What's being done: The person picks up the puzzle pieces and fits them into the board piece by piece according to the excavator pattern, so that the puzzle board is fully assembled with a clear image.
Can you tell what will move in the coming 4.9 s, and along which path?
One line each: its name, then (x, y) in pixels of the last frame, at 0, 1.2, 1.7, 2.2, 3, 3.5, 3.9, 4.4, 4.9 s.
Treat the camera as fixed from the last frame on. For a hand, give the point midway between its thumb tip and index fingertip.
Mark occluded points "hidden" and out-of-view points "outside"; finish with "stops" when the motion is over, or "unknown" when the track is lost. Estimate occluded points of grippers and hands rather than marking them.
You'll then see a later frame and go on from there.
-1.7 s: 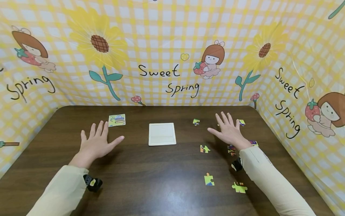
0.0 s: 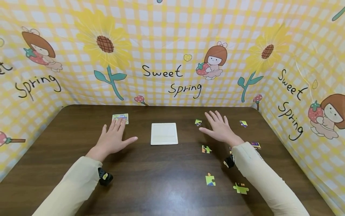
white square puzzle board: (164, 134) (164, 133) (165, 136) (164, 147) (163, 154) stops
green corner puzzle piece with dark spot: (198, 122) (198, 122) (198, 122) (198, 122) (198, 122) (198, 122) (199, 122) (198, 122) (179, 125)
left hand: (126, 128) (148, 134) (149, 138) (148, 149) (147, 156) unknown
right hand: (197, 120) (169, 132) (170, 136) (170, 147) (170, 154) (189, 121) (193, 121) (194, 123) (175, 126)

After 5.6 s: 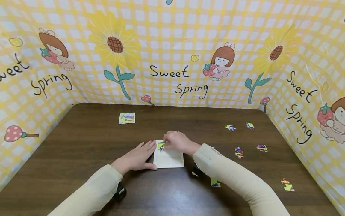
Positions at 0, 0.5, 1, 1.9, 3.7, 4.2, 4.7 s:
green and blue cab puzzle piece: (231, 128) (231, 128) (231, 128) hidden (222, 124) (199, 128) (177, 143)
right hand: (159, 145) (157, 146) (161, 144) (219, 124) (218, 124) (195, 129) (174, 143)

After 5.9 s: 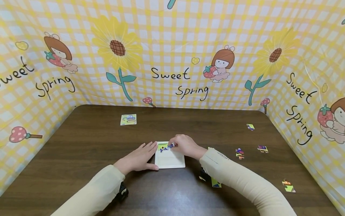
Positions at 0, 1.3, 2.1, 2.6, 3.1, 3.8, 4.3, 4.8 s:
green corner puzzle piece with blue edge: (251, 127) hidden (250, 127) (248, 129) (244, 130) (212, 128) (190, 137) (179, 145)
right hand: (165, 147) (230, 118) (244, 128) (242, 129) (237, 130) (206, 129) (185, 139) (171, 148)

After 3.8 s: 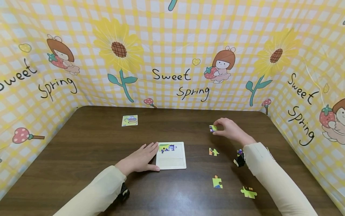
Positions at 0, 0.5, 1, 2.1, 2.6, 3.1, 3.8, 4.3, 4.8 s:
green corner puzzle piece with blue edge: (213, 128) (191, 138) (180, 146) stops
green and orange puzzle piece: (214, 152) (214, 152) (214, 152) (214, 152) (214, 152) (214, 152) (213, 152) (212, 152) (199, 148)
right hand: (207, 129) (186, 140) (172, 149) (171, 150) (185, 144) (202, 148) (210, 152) (209, 152) (196, 149)

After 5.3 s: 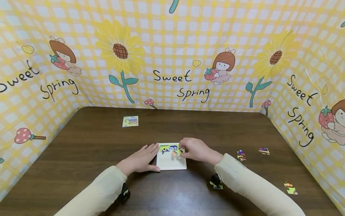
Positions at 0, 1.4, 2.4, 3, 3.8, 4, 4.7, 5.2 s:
green and orange puzzle piece: (177, 152) (164, 155) stops
purple and red multicolored puzzle piece: hidden hidden hidden (240, 155) (240, 154) (236, 152) (206, 148) (182, 153)
right hand: (175, 152) (162, 155) (205, 142) (232, 150) (235, 155) (232, 153) (203, 149) (179, 152)

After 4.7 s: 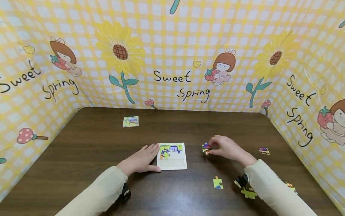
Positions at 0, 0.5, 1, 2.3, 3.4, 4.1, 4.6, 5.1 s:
purple and red multicolored puzzle piece: (206, 148) (182, 153) (173, 154) stops
purple striped puzzle piece with green edge: (264, 151) (264, 151) (264, 151) (264, 151) (264, 151) (264, 150) (261, 148) (234, 139)
right hand: (203, 149) (179, 153) (169, 155) (168, 154) (241, 138) (260, 151) (257, 149) (231, 139)

